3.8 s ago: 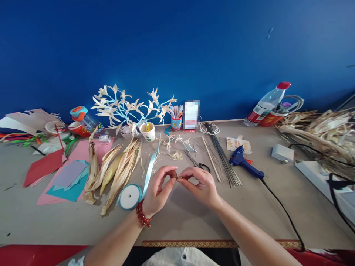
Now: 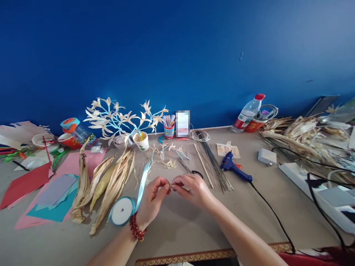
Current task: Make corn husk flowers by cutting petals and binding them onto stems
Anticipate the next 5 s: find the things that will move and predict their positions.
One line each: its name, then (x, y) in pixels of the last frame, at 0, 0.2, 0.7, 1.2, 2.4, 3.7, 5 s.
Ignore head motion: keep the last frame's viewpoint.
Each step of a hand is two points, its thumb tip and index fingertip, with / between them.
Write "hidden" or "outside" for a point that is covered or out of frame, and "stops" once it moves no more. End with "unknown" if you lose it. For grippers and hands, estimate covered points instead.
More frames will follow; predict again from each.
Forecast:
small corn husk flower bud: (170, 185) (170, 184) (171, 184) (172, 183) (169, 180) (165, 178) (165, 179)
small corn husk petal: hidden hidden hidden hidden (186, 157) (167, 179) (167, 179)
left hand: (167, 184)/(168, 190) (167, 186)/(171, 186) (169, 186)/(171, 189) (172, 184)/(171, 184) (169, 181)/(169, 182) (165, 178)/(166, 177) (163, 178)/(166, 175)
right hand: (173, 186)/(172, 186) (173, 184)/(172, 186) (182, 171)/(182, 174) (184, 152)/(186, 149) (185, 162)/(187, 162) (170, 181)/(171, 185) (170, 184)/(170, 187)

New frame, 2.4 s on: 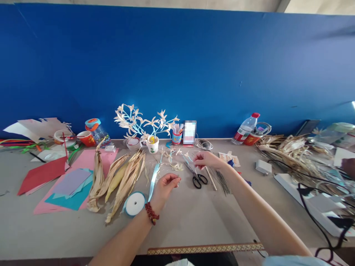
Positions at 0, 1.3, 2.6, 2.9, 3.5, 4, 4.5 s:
small corn husk petal: (194, 160) (179, 177) (178, 177) (179, 179) stops
right hand: (192, 164)/(194, 165) (181, 179)/(181, 182) (181, 181)/(180, 185) stops

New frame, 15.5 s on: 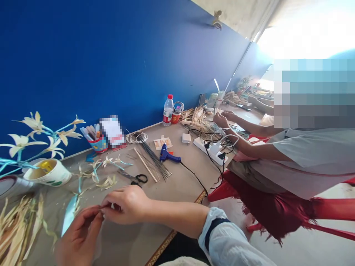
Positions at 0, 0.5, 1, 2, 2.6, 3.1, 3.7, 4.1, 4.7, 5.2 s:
small corn husk flower bud: (102, 211) (101, 210) (101, 210) (99, 212) (95, 212) (96, 214) (102, 209) stops
left hand: (102, 211)/(100, 208) (97, 211)/(100, 211) (97, 211)/(99, 211) (95, 212)/(97, 209) (93, 214)/(97, 213) (95, 216)/(96, 217) (100, 214)/(103, 211) stops
right hand: (103, 212)/(104, 209) (107, 207)/(105, 212) (108, 209)/(104, 215) (106, 212)/(106, 218) (94, 217)/(101, 219) (94, 218)/(101, 221) (107, 210)/(106, 210) (108, 211)/(108, 210) (108, 207)/(107, 210) (108, 204)/(105, 208)

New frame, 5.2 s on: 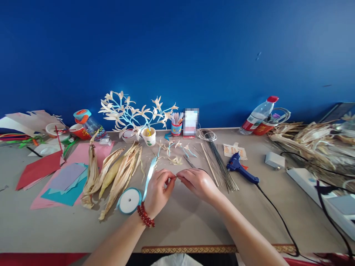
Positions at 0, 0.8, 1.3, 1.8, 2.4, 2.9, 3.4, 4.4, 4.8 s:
small corn husk flower bud: (176, 177) (176, 177) (175, 177) (179, 179) (179, 181) (180, 181) (180, 179) (183, 183) (182, 181)
left hand: (174, 179)/(176, 181) (173, 179)/(175, 181) (173, 179)/(175, 182) (175, 181)/(179, 182) (180, 183)/(181, 186) stops
right hand: (181, 177)/(177, 178) (180, 178)/(177, 178) (180, 178)/(178, 178) (184, 180)/(182, 182) (181, 183)/(179, 182) (180, 182)/(182, 182) (180, 180)/(180, 180) (243, 173)/(242, 166) (243, 170)/(243, 163)

